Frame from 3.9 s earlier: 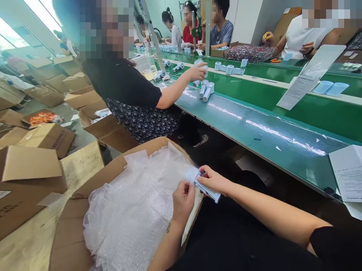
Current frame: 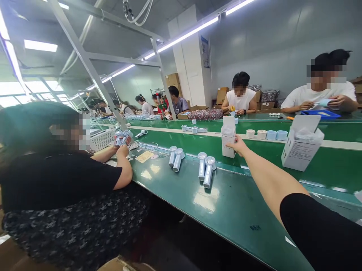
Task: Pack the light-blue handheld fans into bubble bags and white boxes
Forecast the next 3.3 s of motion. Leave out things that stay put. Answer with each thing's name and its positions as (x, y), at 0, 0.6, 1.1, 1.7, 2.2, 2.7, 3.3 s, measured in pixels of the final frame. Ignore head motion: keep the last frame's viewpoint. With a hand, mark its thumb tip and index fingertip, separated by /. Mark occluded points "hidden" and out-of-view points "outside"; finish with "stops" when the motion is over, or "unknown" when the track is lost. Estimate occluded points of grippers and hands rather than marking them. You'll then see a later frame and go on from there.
light-blue handheld fan: (209, 171) (205, 238) outside outside outside outside outside
white product box: (228, 139) (241, 170) stops

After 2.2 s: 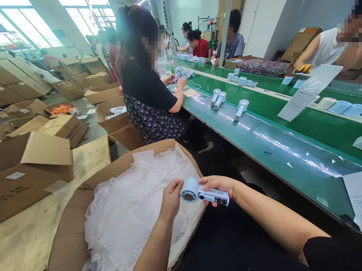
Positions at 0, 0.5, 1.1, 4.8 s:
light-blue handheld fan: (204, 193) (215, 197) (214, 195) hidden
clear bubble bag: (186, 203) (195, 175) (201, 171) hidden
left hand: (186, 184)/(185, 185) (195, 190)/(198, 194) (194, 190)/(195, 189) unknown
right hand: (205, 190)/(195, 187) (211, 198)/(204, 192) (214, 193)/(212, 186) unknown

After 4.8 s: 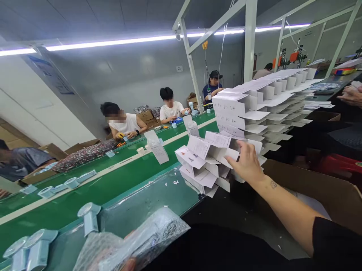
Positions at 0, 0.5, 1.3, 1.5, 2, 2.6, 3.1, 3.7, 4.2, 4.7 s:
light-blue handheld fan: hidden hidden (118, 189) (127, 184) (133, 170) (123, 195) (125, 198) (120, 198) (117, 201) (131, 199)
clear bubble bag: hidden hidden (112, 193) (122, 186) (120, 166) (121, 193) (123, 193) (118, 193) (111, 197) (130, 196)
white product box: (218, 144) (203, 145) (155, 193) (159, 194) (144, 204) (139, 215) (135, 219) (134, 223) stops
right hand: (227, 157)/(236, 144) (224, 139)/(224, 137) (138, 178)/(139, 162) (147, 213)/(146, 172) (156, 210)/(146, 185) (144, 218)/(130, 192) (145, 215)/(128, 191) (130, 211)/(126, 193) (132, 213)/(126, 193) (135, 223)/(126, 191)

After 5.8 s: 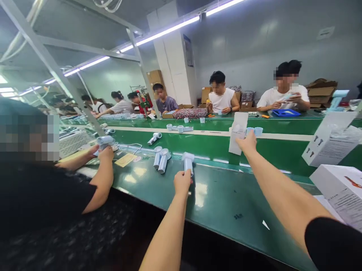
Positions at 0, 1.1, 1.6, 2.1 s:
light-blue handheld fan: (188, 165) outside outside hidden
white product box: (238, 135) (241, 214) stops
left hand: (191, 170)/(192, 174) outside outside outside
right hand: (232, 139)/(239, 135) outside outside unknown

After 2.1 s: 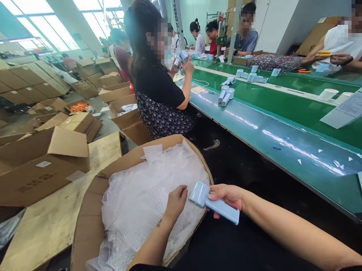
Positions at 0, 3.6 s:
light-blue handheld fan: (214, 202) outside
clear bubble bag: (182, 209) outside
left hand: (185, 192)/(189, 190) (342, 90)/(336, 82)
right hand: (211, 199)/(201, 194) outside

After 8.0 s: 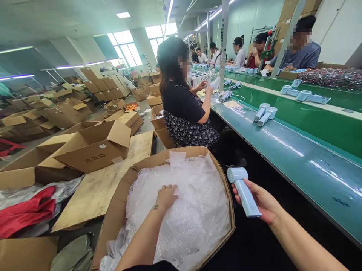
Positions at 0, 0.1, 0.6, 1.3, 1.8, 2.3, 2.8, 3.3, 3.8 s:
light-blue handheld fan: (243, 191) (239, 198) (242, 200) (239, 202) (230, 201) (239, 214) (243, 214) (241, 207) (242, 205)
clear bubble bag: hidden hidden (189, 181) (193, 187) (206, 186) (222, 173) (223, 175) (228, 177) (222, 176)
left hand: (179, 193)/(178, 188) (183, 191)/(183, 192) (182, 168)/(179, 173) (201, 183)/(201, 183) (209, 188)/(211, 191) (218, 194)/(218, 198) (217, 198)/(219, 197) (224, 188)/(223, 186) (224, 186)/(223, 182)
right hand: (241, 183)/(235, 183) (235, 187)/(229, 189) (240, 189)/(231, 191) (237, 188)/(229, 190) (230, 194)/(220, 189) (233, 200)/(233, 197) (240, 197)/(237, 196) (243, 193)/(237, 195) (239, 191)/(230, 197)

